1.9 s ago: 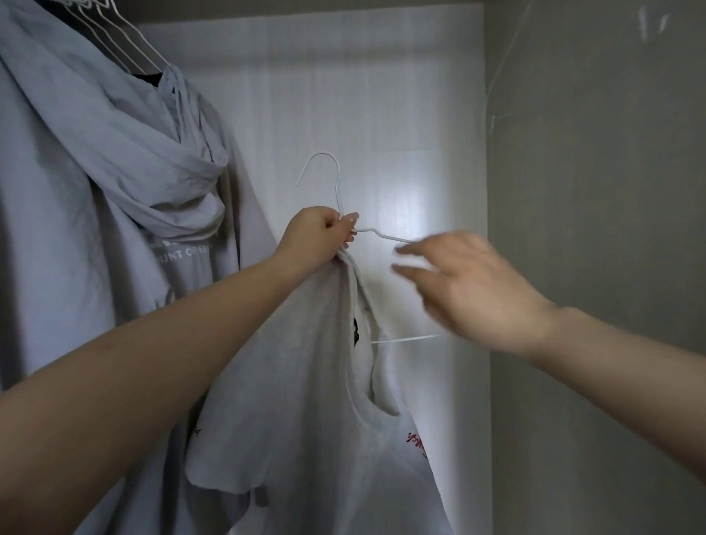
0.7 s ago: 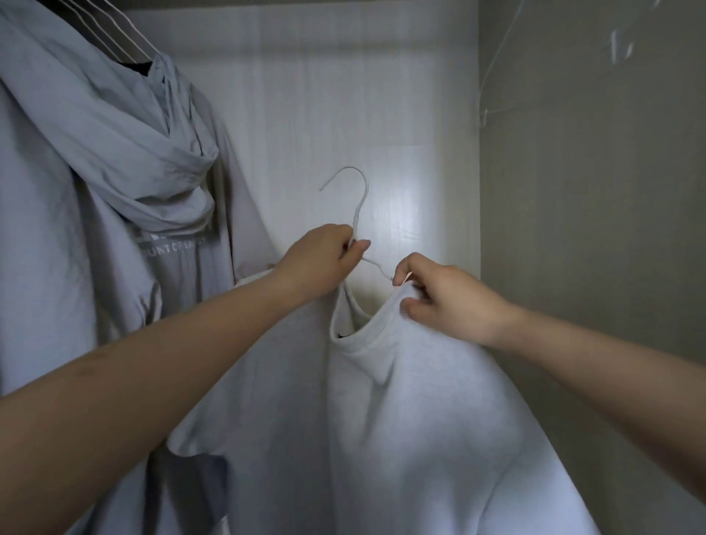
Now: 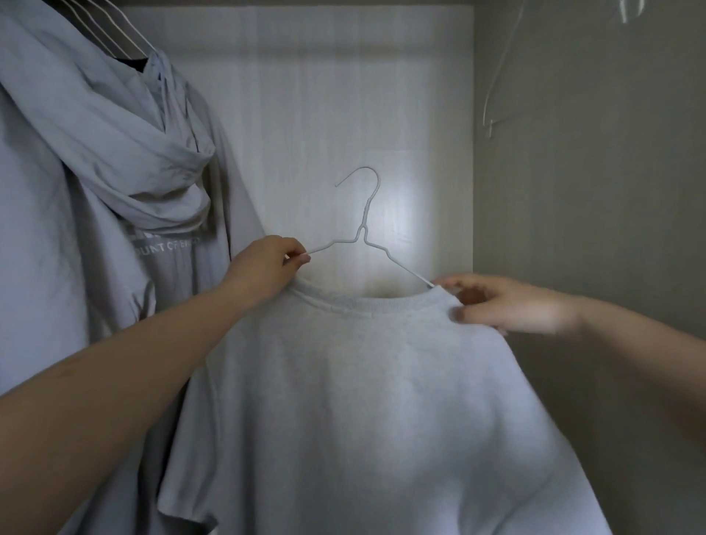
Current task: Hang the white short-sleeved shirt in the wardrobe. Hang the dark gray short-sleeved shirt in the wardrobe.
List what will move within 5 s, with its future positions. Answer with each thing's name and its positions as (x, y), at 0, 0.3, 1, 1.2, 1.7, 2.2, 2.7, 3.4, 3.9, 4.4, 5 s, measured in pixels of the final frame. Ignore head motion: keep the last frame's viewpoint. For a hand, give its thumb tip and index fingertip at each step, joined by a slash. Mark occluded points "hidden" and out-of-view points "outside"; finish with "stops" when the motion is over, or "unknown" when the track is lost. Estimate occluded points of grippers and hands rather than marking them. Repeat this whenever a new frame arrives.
white short-sleeved shirt: (370, 425) (381, 417) (295, 325) (261, 266) (198, 197) (167, 213) (159, 262) (159, 262) hidden hidden hidden
white wire hanger: (363, 240) (358, 228) (290, 105) (248, 18) outside outside outside outside hidden hidden hidden
left hand: (306, 254)/(304, 260) (323, 243)/(331, 243) (256, 131)/(272, 140) (208, 74)/(224, 93) (84, 10)/outside outside/(30, 44) (10, 92)/outside unknown
right hand: (454, 317)/(424, 296) (428, 318)/(405, 299) (251, 143)/(240, 139) (197, 61)/(193, 63) outside outside/(30, 17) (26, 45)/(79, 37) unknown

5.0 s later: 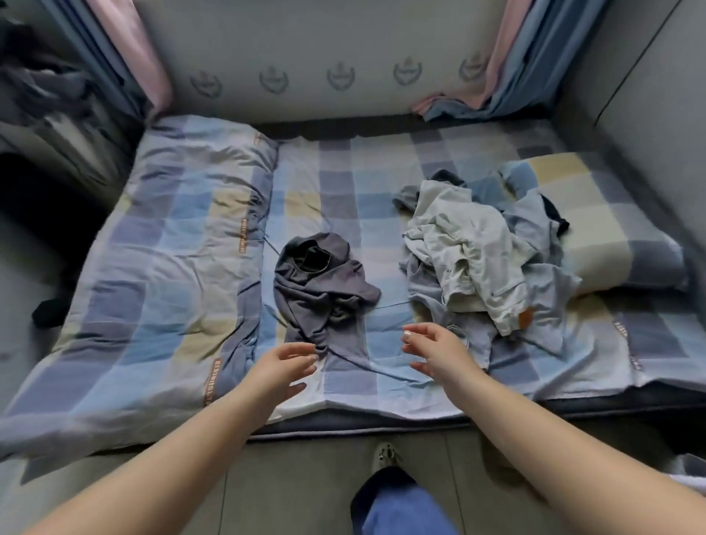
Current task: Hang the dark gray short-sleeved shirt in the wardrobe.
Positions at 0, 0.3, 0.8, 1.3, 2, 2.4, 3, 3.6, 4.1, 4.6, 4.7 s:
dark gray short-sleeved shirt: (322, 289) (322, 289) (322, 289) (323, 295) (320, 261) (352, 279) (358, 240) (431, 296) outside hidden hidden
left hand: (315, 357)/(319, 350) (312, 306)/(315, 302) (303, 290)/(305, 285) (309, 287)/(313, 284) (320, 300)/(312, 294) (313, 298)/(305, 266) (302, 121)/(305, 132) (432, 125)/(430, 135) unknown
right hand: (405, 333)/(401, 332) (369, 279)/(366, 278) (315, 281)/(315, 276) (308, 288)/(307, 288) (333, 276)/(346, 273) (375, 236)/(369, 241) (417, 196)/(434, 192) (678, 305)/outside unknown

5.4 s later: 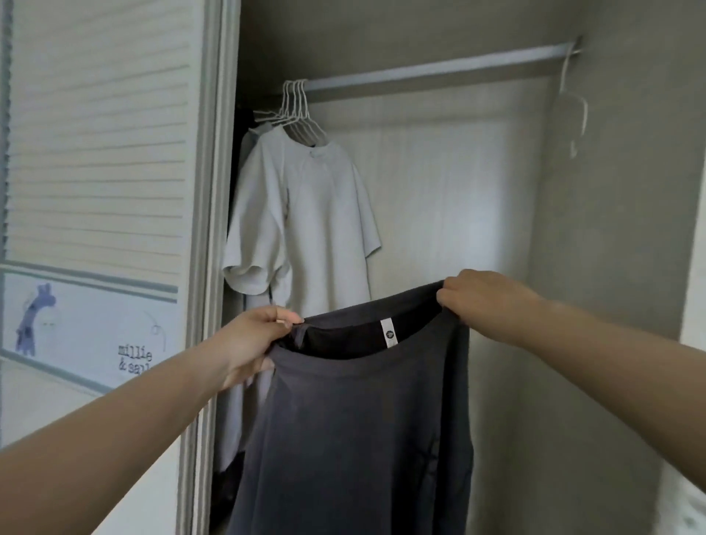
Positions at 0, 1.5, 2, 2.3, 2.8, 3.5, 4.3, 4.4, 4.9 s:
dark gray short-sleeved shirt: (364, 430) (391, 257) (372, 253) (372, 247) (355, 257) (328, 322) (345, 336) (355, 331) (376, 345)
white wire hanger: (566, 99) (566, 99) (566, 99) (566, 99) (515, 93) (392, 236) (394, 245) (391, 250) (402, 257)
left hand: (289, 325)/(302, 326) (399, 182)/(406, 160) (371, 182)/(384, 162) (366, 182)/(378, 162) (375, 188)/(378, 185) (331, 249)/(341, 250) (355, 264)/(368, 260) (370, 262)/(380, 259) (396, 246)/(383, 255)
right hand: (465, 300)/(449, 302) (572, 111)/(582, 111) (538, 77)/(541, 108) (497, 86)/(497, 101) (475, 123)/(470, 132) (446, 239)/(431, 240) (456, 248)/(441, 249) (450, 255)/(436, 256) (420, 289)/(412, 276)

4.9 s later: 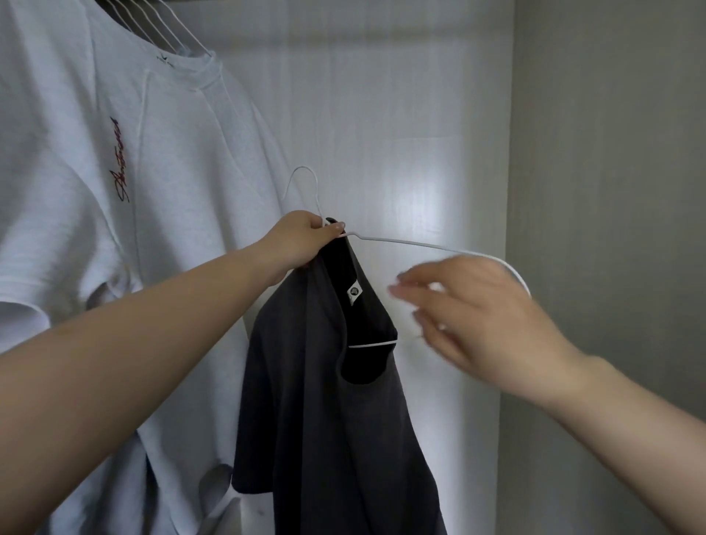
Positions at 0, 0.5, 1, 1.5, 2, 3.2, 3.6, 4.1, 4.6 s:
dark gray short-sleeved shirt: (331, 408) (330, 408) (347, 429) (396, 416) (383, 423) (366, 419) (382, 359) (349, 242) (242, 142)
white wire hanger: (347, 240) (332, 250) (340, 278) (396, 243) (401, 253) (357, 224) (382, 148) (324, 34) outside
left hand: (344, 222)/(323, 241) (312, 220)/(291, 241) (335, 258)/(311, 276) (330, 262)/(313, 246) (307, 276)/(297, 289) (270, 255)/(272, 274) (289, 184)/(290, 189) (300, 83)/(295, 71) outside
right hand: (421, 303)/(398, 279) (401, 401)/(422, 398) (416, 335)/(433, 337) (464, 301)/(477, 300) (478, 327)/(466, 289) (486, 251)/(466, 273) (473, 214)/(459, 229) (357, 73)/(349, 94) outside

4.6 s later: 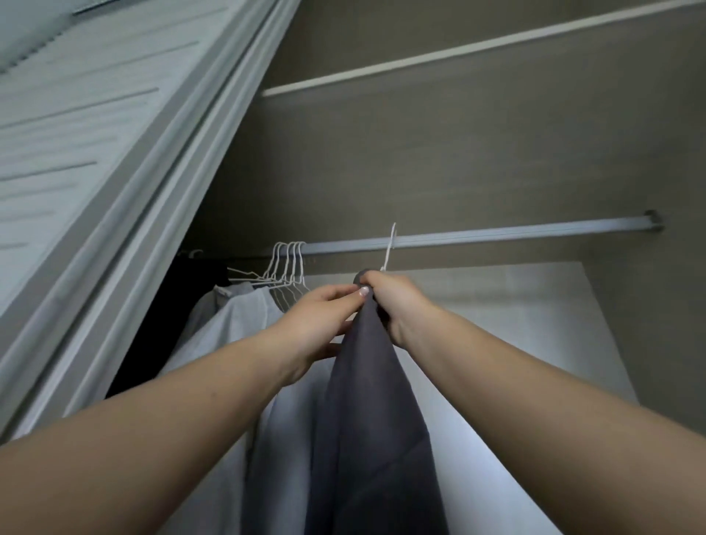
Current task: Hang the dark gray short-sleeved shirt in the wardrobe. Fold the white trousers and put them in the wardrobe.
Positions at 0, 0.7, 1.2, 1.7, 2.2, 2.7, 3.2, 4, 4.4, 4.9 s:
dark gray short-sleeved shirt: (375, 430) (303, 404) (295, 434) outside outside hidden hidden hidden hidden hidden
white wire hanger: (385, 265) (309, 268) (300, 285) (348, 293) hidden hidden hidden hidden hidden hidden
left hand: (365, 289)/(374, 295) (291, 301)/(309, 292) (287, 322)/(286, 296) (225, 434)/(207, 379) unknown
right hand: (358, 291)/(355, 292) (296, 284)/(290, 290) (293, 303)/(289, 320) (293, 395)/(288, 385) unknown

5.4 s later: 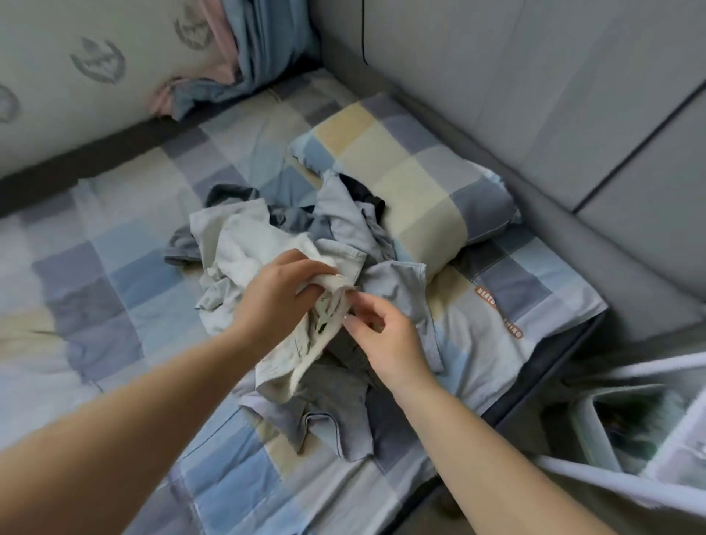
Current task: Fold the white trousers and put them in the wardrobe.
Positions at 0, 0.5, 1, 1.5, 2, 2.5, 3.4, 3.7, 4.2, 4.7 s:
white trousers: (270, 287) (210, 214) outside hidden hidden hidden outside outside outside outside
right hand: (342, 317)/(342, 297) (266, 220)/(258, 163) unknown

